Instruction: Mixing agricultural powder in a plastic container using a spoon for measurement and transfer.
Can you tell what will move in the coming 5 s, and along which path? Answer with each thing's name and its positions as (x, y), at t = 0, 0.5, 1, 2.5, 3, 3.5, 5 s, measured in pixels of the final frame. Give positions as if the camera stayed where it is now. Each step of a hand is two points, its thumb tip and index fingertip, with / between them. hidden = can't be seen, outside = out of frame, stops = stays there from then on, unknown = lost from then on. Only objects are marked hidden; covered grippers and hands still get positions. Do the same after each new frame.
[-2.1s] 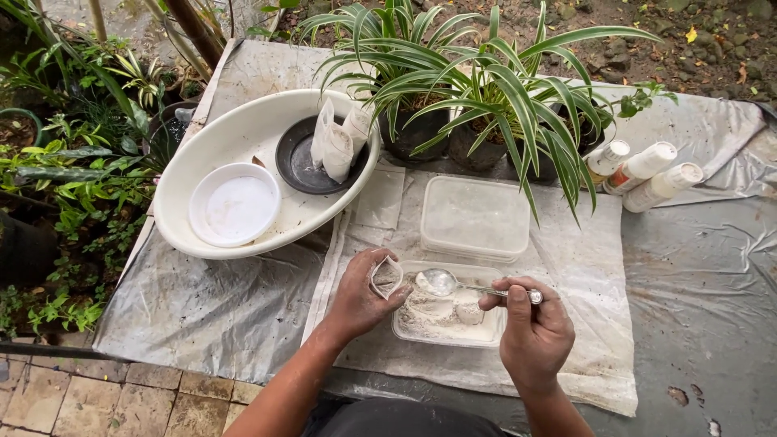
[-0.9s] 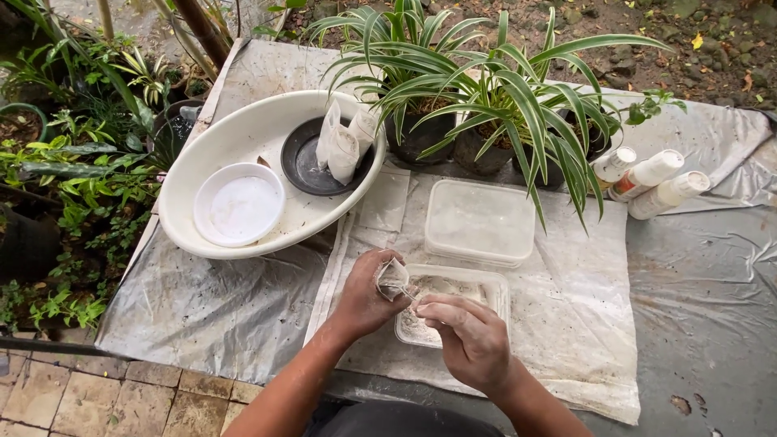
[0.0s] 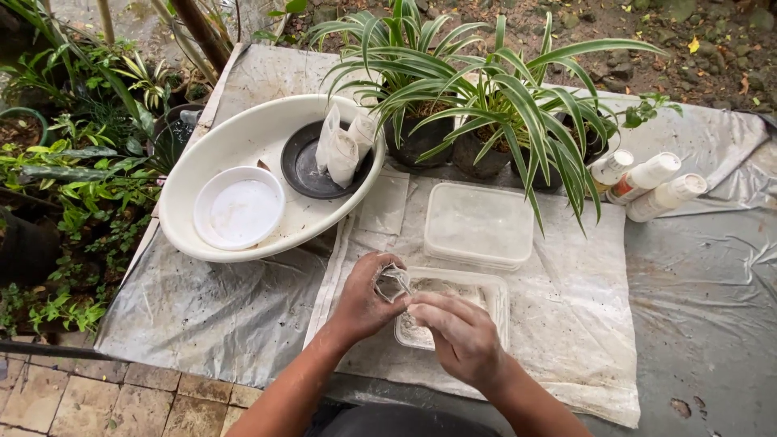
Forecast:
metal spoon: (403, 289) (402, 291) (400, 295) (399, 306) (399, 301) (401, 299) (464, 297)
right hand: (427, 317)/(413, 312) (417, 328)/(408, 320) (417, 328)/(406, 320) (417, 339)/(408, 335) (422, 326)/(411, 321) (421, 321)/(409, 316) (492, 303)/(484, 294)

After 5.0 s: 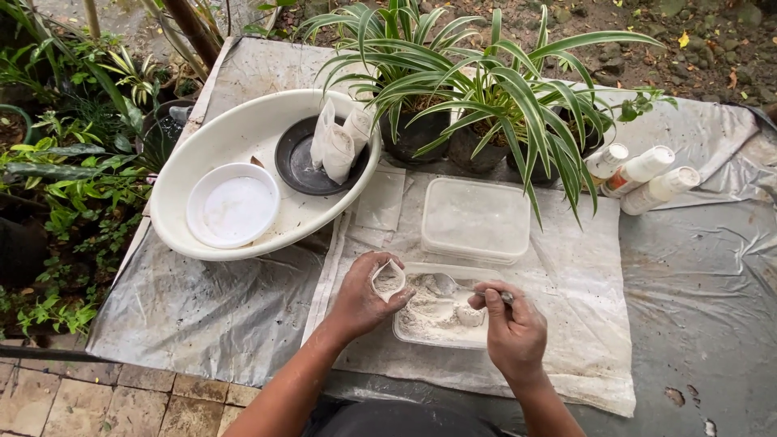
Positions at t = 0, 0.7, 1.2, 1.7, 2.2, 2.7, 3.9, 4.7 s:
metal spoon: (461, 289) (474, 286) (458, 284) (412, 288) (459, 287) (470, 282) (460, 285) (460, 278)
right hand: (489, 294)/(480, 286) (504, 283)/(496, 277) (495, 290)/(488, 280) (437, 323)/(433, 313) (476, 290)/(472, 282) (499, 279)/(495, 274) (476, 291)/(473, 282) (495, 277)/(487, 272)

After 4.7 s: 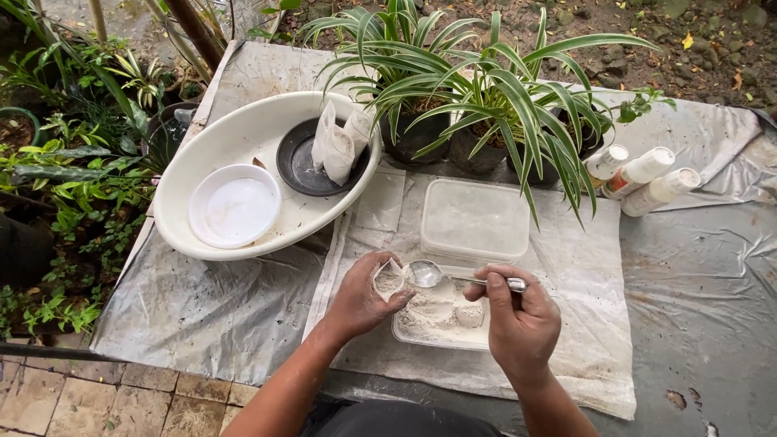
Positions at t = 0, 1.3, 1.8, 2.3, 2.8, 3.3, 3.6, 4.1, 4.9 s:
metal spoon: (460, 278) (454, 284) (468, 280) (411, 281) (457, 283) (456, 283) (464, 280) (409, 287) (462, 295)
right hand: (494, 277)/(487, 272) (471, 288)/(467, 280) (499, 277)/(493, 272) (431, 301)/(425, 288) (477, 288)/(474, 278) (478, 283)/(476, 273) (502, 272)/(495, 271) (426, 301)/(421, 291) (480, 293)/(476, 286)

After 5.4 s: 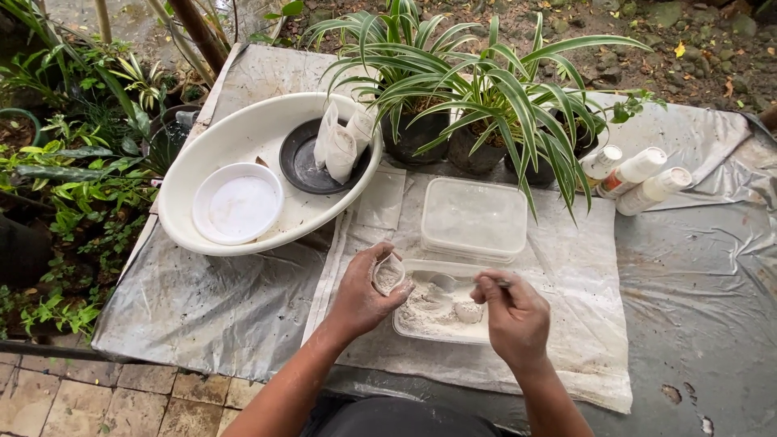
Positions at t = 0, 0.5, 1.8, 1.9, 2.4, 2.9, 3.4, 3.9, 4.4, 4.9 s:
metal spoon: (465, 280) (464, 280) (461, 277) (484, 282) (497, 281) stops
small white pouch: (388, 274) (388, 273) (387, 273) (385, 271) (379, 273) (376, 271) (366, 283) (371, 291) (377, 286) (386, 275)
left hand: (410, 287)/(394, 250) (407, 286)/(394, 254) (407, 292)/(394, 254) (395, 271)/(398, 259) (381, 255)/(382, 256) (364, 260)/(355, 266) (349, 276)/(333, 279) (348, 290)/(334, 295) (358, 277)/(346, 282) (386, 250)/(382, 254)
right hand: (482, 284)/(479, 276) (485, 277)/(484, 269) (494, 293)/(488, 282) (516, 289)/(508, 280) (526, 268)/(557, 259) (378, 292)/(381, 280) (385, 291)/(373, 274) (399, 298)/(389, 294) (388, 302)/(388, 294) (386, 283)/(385, 280)

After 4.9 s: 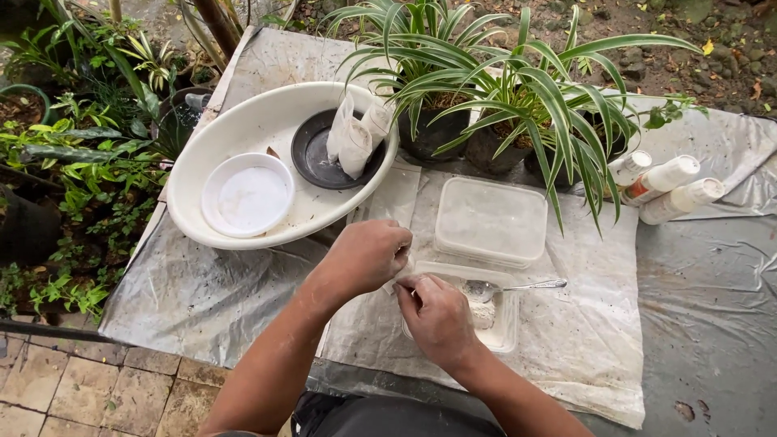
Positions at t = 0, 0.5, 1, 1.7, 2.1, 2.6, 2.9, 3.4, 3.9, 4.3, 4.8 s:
metal spoon: (512, 288) (512, 288) (512, 288) (473, 289) (466, 286) (482, 284) (496, 286) (427, 276) (482, 291) (481, 290) (472, 284)
left hand: (399, 252)/(394, 256) (407, 291)/(403, 244) (422, 281)/(414, 258) (421, 281)/(416, 261) (418, 288)/(413, 256) (418, 287)/(413, 258) (419, 288)/(413, 257) (421, 288)/(411, 254) (420, 289)/(414, 259) (418, 295)/(412, 260) (416, 296)/(407, 255)
right hand: (398, 287)/(397, 283) (401, 289)/(399, 286) (575, 280)/(604, 273) (493, 295)/(480, 288) (492, 295)/(479, 288) (507, 286)/(498, 277) (543, 280)/(532, 274) (452, 305)/(441, 297) (507, 293)/(498, 285) (511, 288)/(501, 281) (512, 291)/(508, 277)

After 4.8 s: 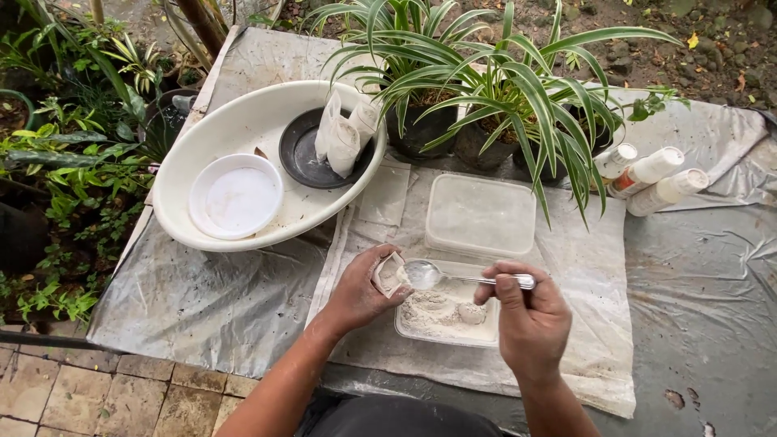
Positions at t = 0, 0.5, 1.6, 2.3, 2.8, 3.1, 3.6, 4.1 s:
metal spoon: (463, 278) (425, 280) (480, 282) (466, 282) (485, 286) (484, 286) (481, 278) (438, 274)
right hand: (503, 284)/(499, 270) (457, 304)/(448, 296) (520, 280)/(511, 274) (504, 301)/(494, 291) (507, 292)/(502, 282) (508, 286)/(499, 279) (529, 275)/(521, 269) (482, 299)/(472, 290)

